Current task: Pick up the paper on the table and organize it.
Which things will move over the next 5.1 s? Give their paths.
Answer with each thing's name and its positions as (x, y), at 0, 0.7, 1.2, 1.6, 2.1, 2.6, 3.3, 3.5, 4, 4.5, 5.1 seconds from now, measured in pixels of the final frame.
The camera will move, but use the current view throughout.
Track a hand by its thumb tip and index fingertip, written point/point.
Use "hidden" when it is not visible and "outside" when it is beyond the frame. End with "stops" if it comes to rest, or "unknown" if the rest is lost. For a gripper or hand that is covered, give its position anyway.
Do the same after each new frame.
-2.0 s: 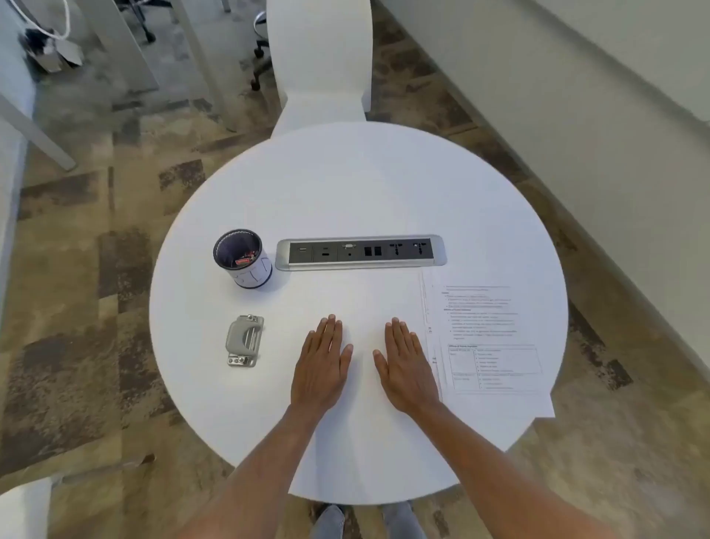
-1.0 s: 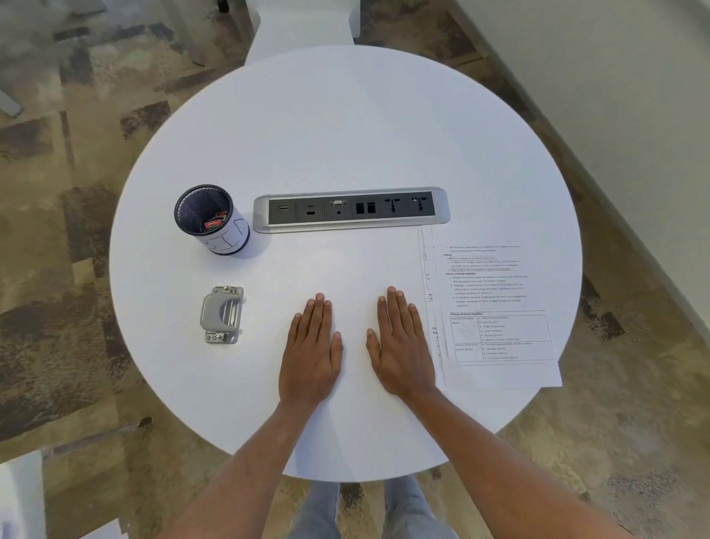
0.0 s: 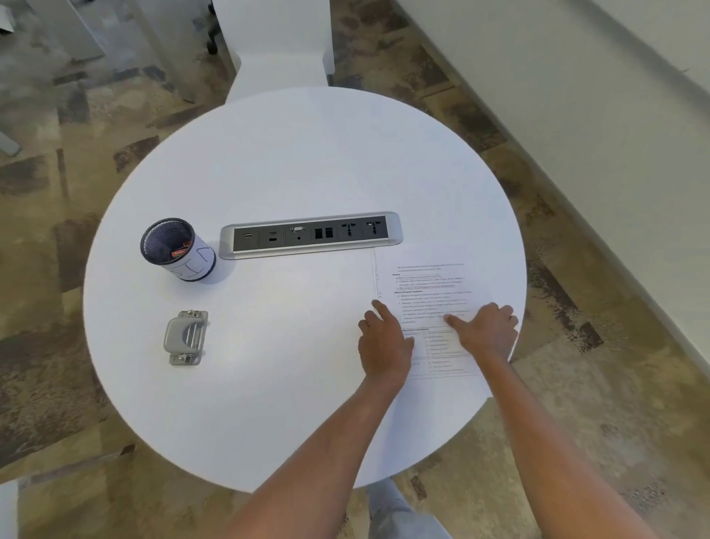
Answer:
stack of printed white paper: (435, 317) (435, 321) (403, 302) (345, 302) (317, 286) (319, 284) (305, 306) (293, 321) (312, 294) (320, 289) (319, 294)
left hand: (408, 338)/(371, 302) (401, 340)/(376, 300) (362, 306)/(353, 304) (323, 307)/(321, 281) (289, 313)/(286, 282) (289, 320)/(290, 295) (275, 287)/(261, 301) (268, 288)/(262, 300) (216, 328)/(231, 306) (248, 315)/(242, 299) (247, 318)/(242, 307)
right hand: (447, 316)/(487, 319) (451, 297)/(440, 305) (418, 309)/(409, 297) (371, 317)/(364, 302) (342, 308)/(338, 287) (344, 319)/(341, 299) (368, 262)/(411, 189) (364, 289)/(361, 240) (382, 281)/(374, 264) (382, 295)/(382, 274) (385, 305)/(380, 286)

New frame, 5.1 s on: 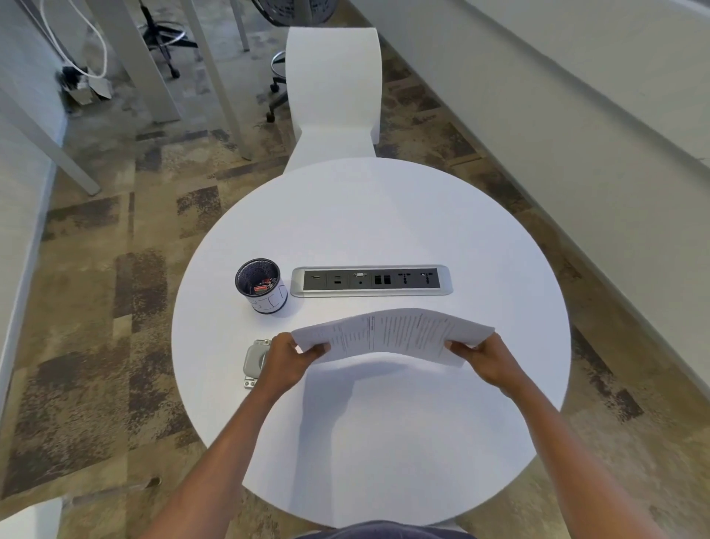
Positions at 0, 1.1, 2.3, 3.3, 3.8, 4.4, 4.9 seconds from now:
stack of printed white paper: (390, 332) (406, 317) (407, 324) (414, 322) (411, 315) (397, 331) (398, 331)
left hand: (328, 348)/(327, 338) (347, 281)/(344, 268) (352, 333)/(352, 334) (369, 297)/(373, 297) (313, 337)/(320, 302) (332, 341)/(333, 324) (329, 338)/(334, 327)
right hand: (448, 346)/(444, 329) (437, 323)/(436, 324) (431, 341)/(426, 333) (466, 316)/(456, 283) (470, 312)/(467, 302) (458, 334)/(456, 318) (460, 336)/(455, 328)

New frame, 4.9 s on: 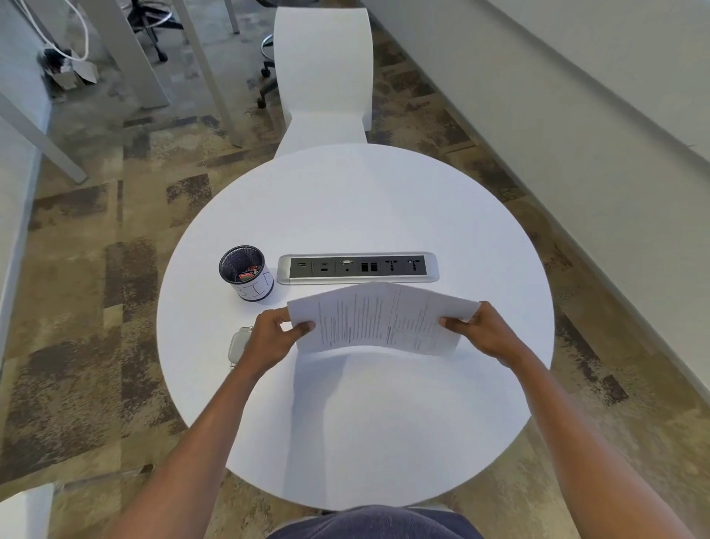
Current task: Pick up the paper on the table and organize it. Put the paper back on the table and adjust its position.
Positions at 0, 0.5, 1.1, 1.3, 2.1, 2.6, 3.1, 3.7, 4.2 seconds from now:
stack of printed white paper: (380, 317) (382, 315) (383, 311) (391, 303) (375, 366) (369, 376) stops
left hand: (312, 325)/(316, 313) (316, 312)/(320, 305) (343, 281)/(342, 281) (297, 253)/(300, 247) (328, 370)/(329, 369) (322, 379)/(327, 382) (324, 377)/(327, 378) (211, 345)/(211, 351) (240, 345)/(242, 346)
right hand: (442, 322)/(438, 314) (451, 318)/(459, 279) (422, 308)/(428, 316) (428, 305)/(426, 311) (399, 361)/(400, 362) (407, 370)/(412, 373) (406, 370)/(418, 371) (404, 371)/(413, 367) (405, 370)/(413, 365)

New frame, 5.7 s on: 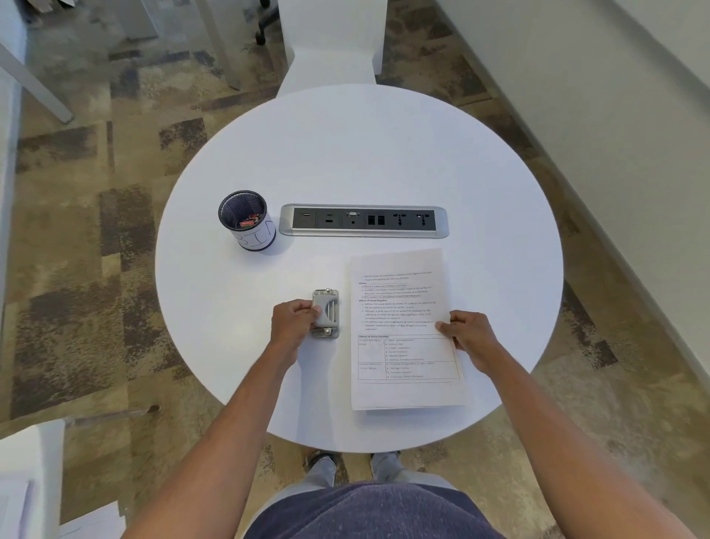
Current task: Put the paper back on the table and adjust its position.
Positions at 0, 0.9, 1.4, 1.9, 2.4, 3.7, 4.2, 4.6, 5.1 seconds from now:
stack of printed white paper: (403, 329) (376, 327) stops
gray metal hole punch: (324, 312) (326, 312) (326, 312) (324, 312) (324, 311) (276, 309) (249, 309) (244, 310) (243, 310)
left hand: (319, 313)/(320, 311) (322, 307)/(316, 310) (323, 309)/(303, 320) (320, 309)/(291, 324) (320, 310)/(287, 319) (266, 305)/(269, 306) (238, 305)/(241, 304) (235, 307)/(237, 306) (232, 302)/(231, 304)
right hand: (434, 327)/(436, 330) (407, 325)/(410, 329) stops

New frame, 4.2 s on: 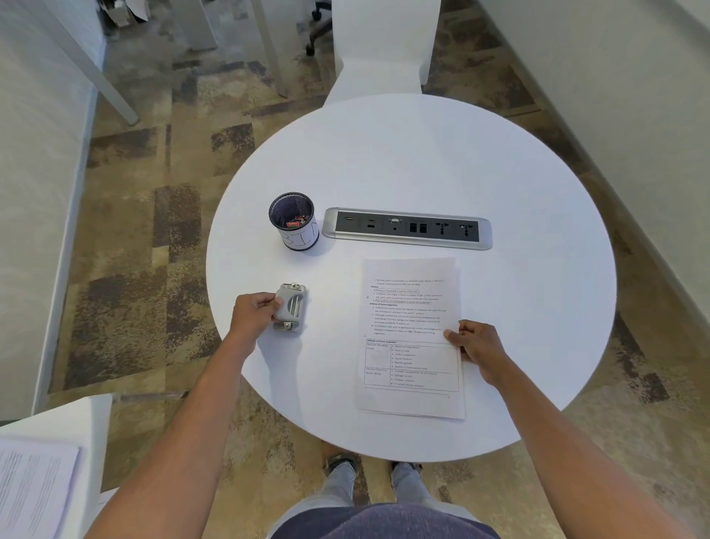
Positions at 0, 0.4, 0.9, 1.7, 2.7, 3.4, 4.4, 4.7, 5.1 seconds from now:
stack of printed white paper: (410, 336) (410, 335) (411, 335) (431, 286) (438, 300) (510, 313) (513, 326) (513, 325) (514, 318)
left hand: (280, 301)/(282, 300) (277, 303)/(279, 302) (275, 298)/(274, 299) (393, 302)/(394, 293) (392, 315)/(399, 303) (477, 319)/(467, 324) (472, 333)/(473, 333) (469, 334)/(476, 335) (382, 329)/(383, 322)
right hand: (443, 334)/(446, 335) (442, 334)/(446, 335) (443, 334)/(446, 335) (465, 311)/(458, 297) (471, 328)/(462, 320) (551, 337)/(553, 332) (555, 350)/(559, 346) (559, 351)/(571, 342) (474, 319)/(472, 314)

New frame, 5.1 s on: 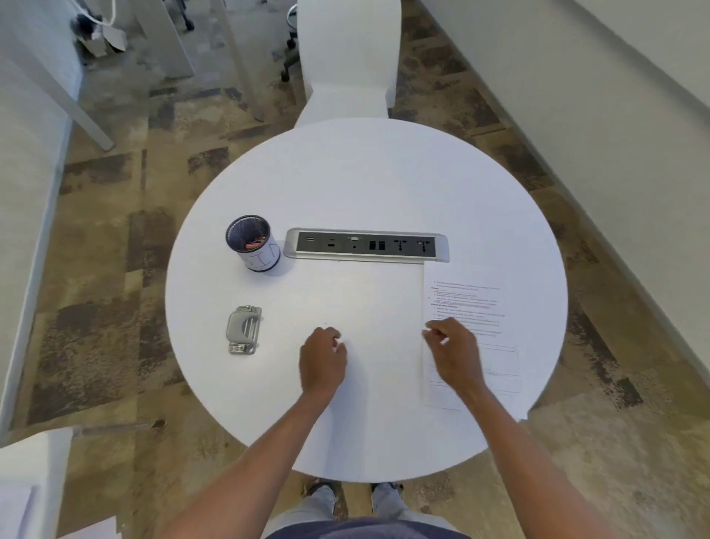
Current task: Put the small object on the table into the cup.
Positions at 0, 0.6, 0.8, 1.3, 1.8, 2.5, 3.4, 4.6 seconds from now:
left hand: (339, 347)/(341, 340) (311, 350)/(316, 354) (305, 354)/(312, 359) (298, 351)/(303, 352) (309, 347)/(316, 355) (302, 373)/(313, 366) (310, 349)/(308, 351) (226, 225)/(229, 226)
right hand: (428, 334)/(426, 328) (334, 324)/(333, 329) (331, 321)/(331, 327) (341, 327)/(336, 331) (338, 324)/(338, 329) (329, 322)/(335, 330) (334, 310)/(337, 313) (258, 224)/(257, 228)

